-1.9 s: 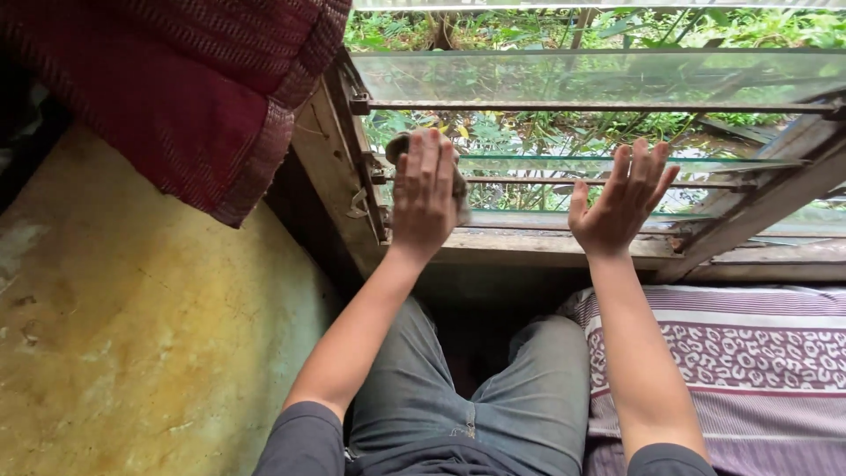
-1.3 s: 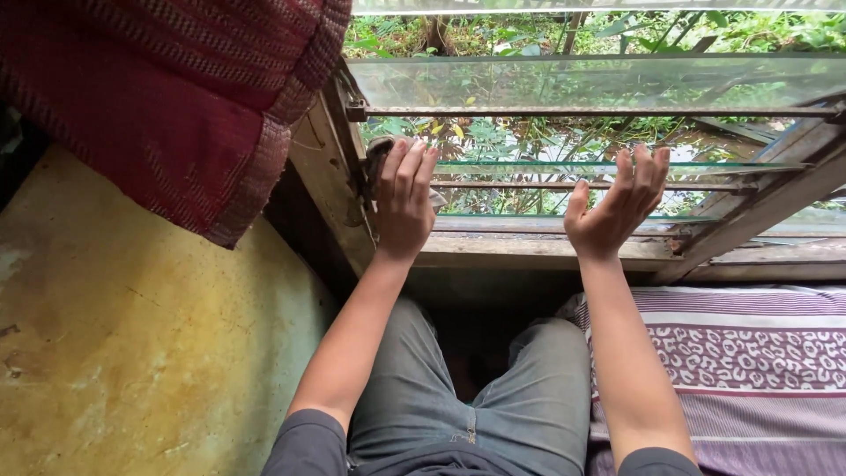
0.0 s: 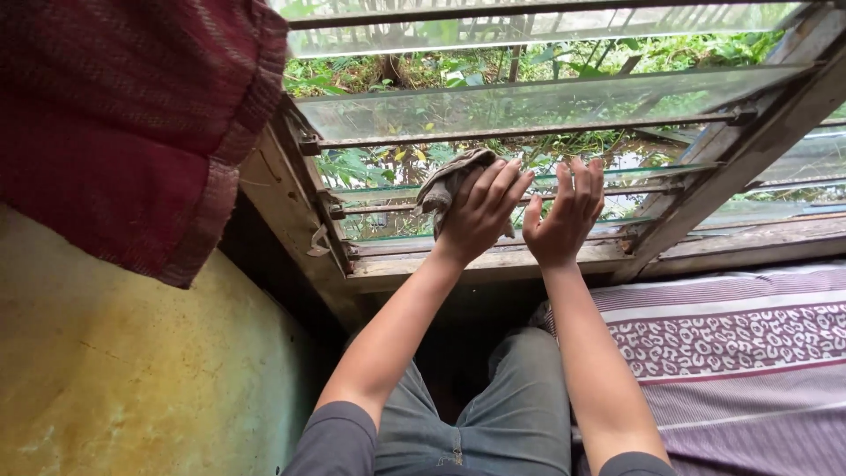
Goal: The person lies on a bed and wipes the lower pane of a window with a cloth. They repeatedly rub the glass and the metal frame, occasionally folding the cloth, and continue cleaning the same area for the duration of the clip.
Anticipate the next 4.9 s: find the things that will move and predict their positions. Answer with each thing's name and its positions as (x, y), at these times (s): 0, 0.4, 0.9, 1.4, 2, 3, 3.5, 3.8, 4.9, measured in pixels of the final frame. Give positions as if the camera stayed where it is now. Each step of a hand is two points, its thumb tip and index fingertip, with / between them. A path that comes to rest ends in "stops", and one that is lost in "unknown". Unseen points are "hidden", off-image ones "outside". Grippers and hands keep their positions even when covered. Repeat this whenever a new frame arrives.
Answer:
gray-brown cleaning cloth: (460, 192) (357, 203) (465, 195) (385, 201) (444, 191) (472, 187) (476, 192) (490, 193) (626, 173)
left hand: (506, 197)/(533, 171) (402, 198)/(413, 174) (525, 193)/(544, 168) (425, 198)/(445, 176) (496, 191)/(518, 171) (536, 188)/(550, 158) (527, 177)/(533, 163) (551, 179)/(561, 164) (701, 172)/(709, 153)
right hand: (540, 195)/(560, 163) (535, 197)/(558, 165) (537, 197)/(554, 166) (534, 197)/(555, 164) (534, 196)/(553, 163) (539, 189)/(559, 163) (607, 188)/(632, 158) (635, 180)/(660, 159) (705, 181)/(728, 153)

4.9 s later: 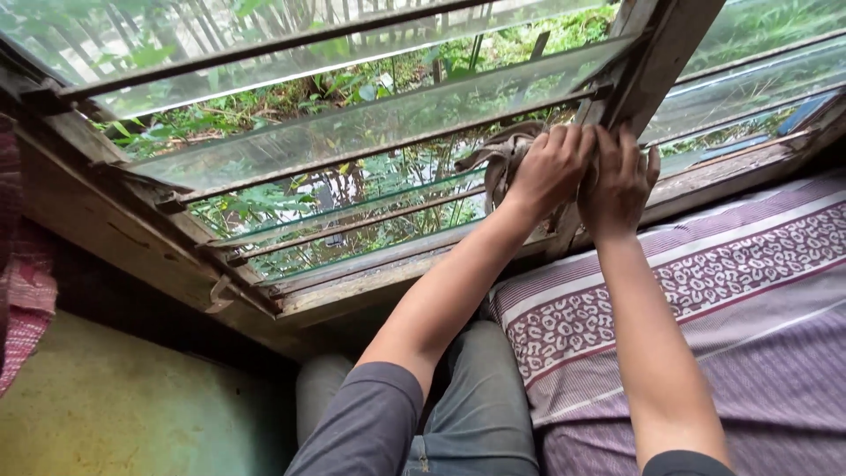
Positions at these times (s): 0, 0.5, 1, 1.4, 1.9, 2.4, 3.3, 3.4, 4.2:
gray-brown cleaning cloth: (518, 161) (429, 190) (336, 227) (302, 239) (360, 225) (353, 234) (356, 255) (364, 253) (303, 273)
left hand: (583, 148)/(586, 129) (484, 175)/(493, 154) (372, 225)/(390, 198) (348, 237)/(359, 210) (371, 237)/(398, 222) (377, 256)/(392, 245) (385, 267)/(398, 247) (394, 267)/(407, 245) (319, 286)/(328, 267)
right hand: (585, 157)/(600, 126) (589, 166)/(600, 127) (537, 172)/(551, 130) (523, 173)/(537, 141) stops

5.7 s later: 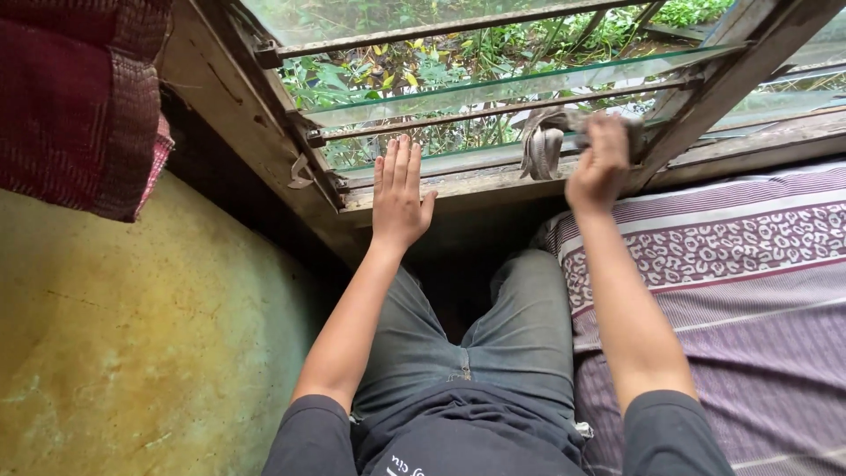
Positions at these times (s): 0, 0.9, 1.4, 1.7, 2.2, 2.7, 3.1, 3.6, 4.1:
gray-brown cleaning cloth: (571, 139) (618, 133) (607, 132) (571, 135) (524, 148) (497, 151) (518, 148) (462, 163) (465, 162)
left hand: (434, 191)/(418, 146) (441, 198)/(420, 147) (439, 197)/(420, 146) (440, 197)/(421, 146) (437, 198)/(417, 145) (437, 202)/(414, 146) (439, 201)/(417, 147) (438, 203)/(416, 149) (440, 208)/(412, 148)
right hand: (599, 145)/(587, 121) (636, 132)/(629, 114) (574, 126)/(606, 103) (583, 141)/(573, 126) (486, 154)/(513, 118) (515, 153)/(499, 140) (523, 159)/(513, 129) (479, 163)/(464, 153) (441, 173)/(434, 151)

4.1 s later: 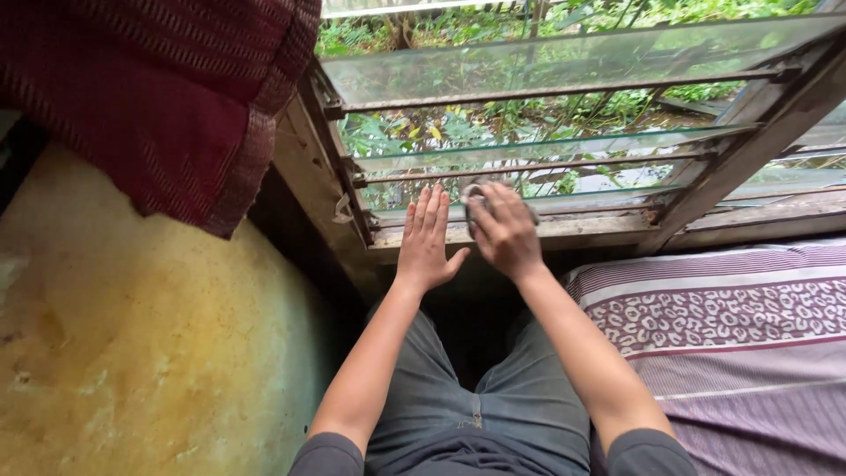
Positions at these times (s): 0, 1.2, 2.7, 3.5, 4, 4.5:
gray-brown cleaning cloth: (496, 212) (442, 214) (576, 197) (616, 188) (653, 192) (593, 212)
left hand: (468, 252)/(448, 195) (399, 257)/(378, 220) (452, 248)/(433, 201) stops
right hand: (473, 220)/(468, 200) (454, 218)/(441, 211) (533, 186)/(554, 200) (602, 179)/(606, 176) (643, 195)/(655, 191) (603, 200)/(626, 208)

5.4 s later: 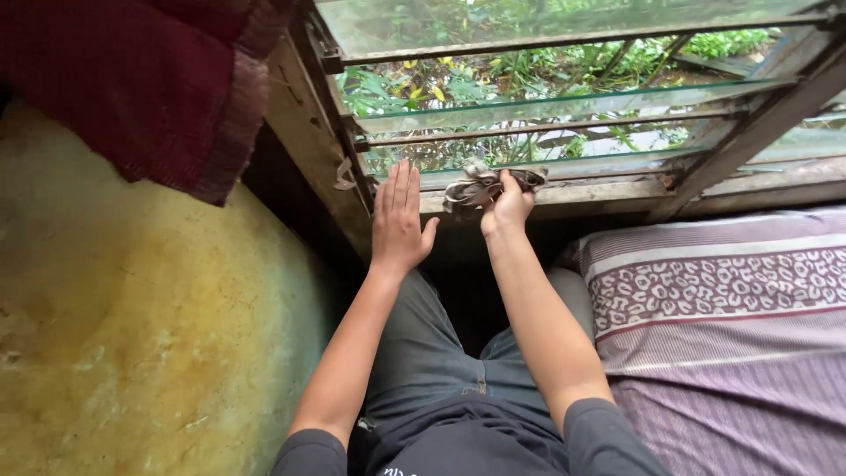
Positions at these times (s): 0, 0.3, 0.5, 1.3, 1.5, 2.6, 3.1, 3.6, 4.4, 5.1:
gray-brown cleaning cloth: (492, 186) (446, 187) (454, 190) (488, 179) (443, 185) (545, 171) (582, 163) (472, 177) (480, 175) (490, 188)
left hand: (436, 220)/(417, 170) (421, 224)/(404, 173) (421, 228)/(403, 174) (436, 225)/(402, 167) (431, 229)/(402, 167) (431, 226)/(410, 177) (433, 224)/(410, 174) (435, 225)/(411, 174) (433, 224)/(410, 174) (454, 219)/(437, 175)
right hand: (505, 171)/(520, 177) (451, 177)/(462, 179) (470, 174)/(479, 177) (492, 167)/(505, 165) (436, 178)/(456, 172) (546, 171)/(552, 156) (551, 176)/(562, 166) (434, 194)/(426, 182) (463, 202)/(451, 185) (521, 185)/(524, 185)

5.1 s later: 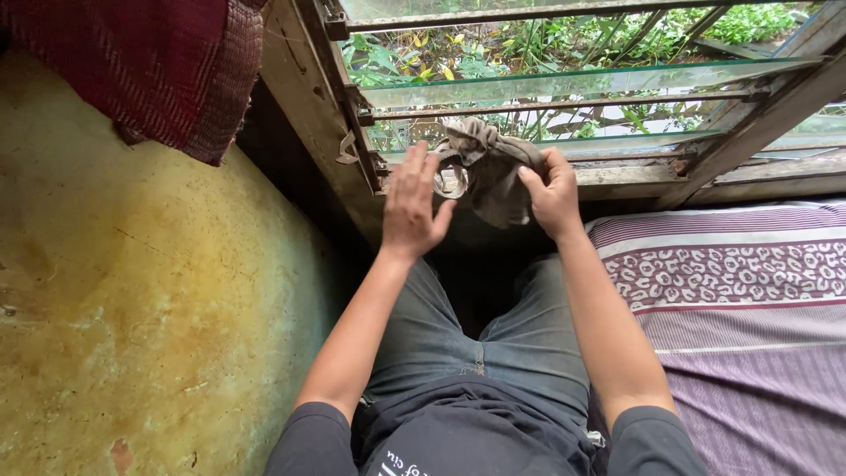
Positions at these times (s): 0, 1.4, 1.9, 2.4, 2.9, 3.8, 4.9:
gray-brown cleaning cloth: (492, 169) (503, 221) (517, 194) (547, 225) (545, 218) (483, 222) (485, 209)
left hand: (454, 200)/(437, 154) (450, 192)/(446, 185) (450, 180)/(448, 181) (430, 196)/(442, 192) (547, 156)/(539, 153) (492, 161)/(483, 141) (495, 208)/(500, 192)
right hand: (524, 167)/(527, 167) (578, 194)/(565, 187) (606, 156)/(593, 153) (728, 204)/(688, 222) (583, 127)/(606, 108) (502, 239)/(499, 224) (545, 266)/(531, 255)

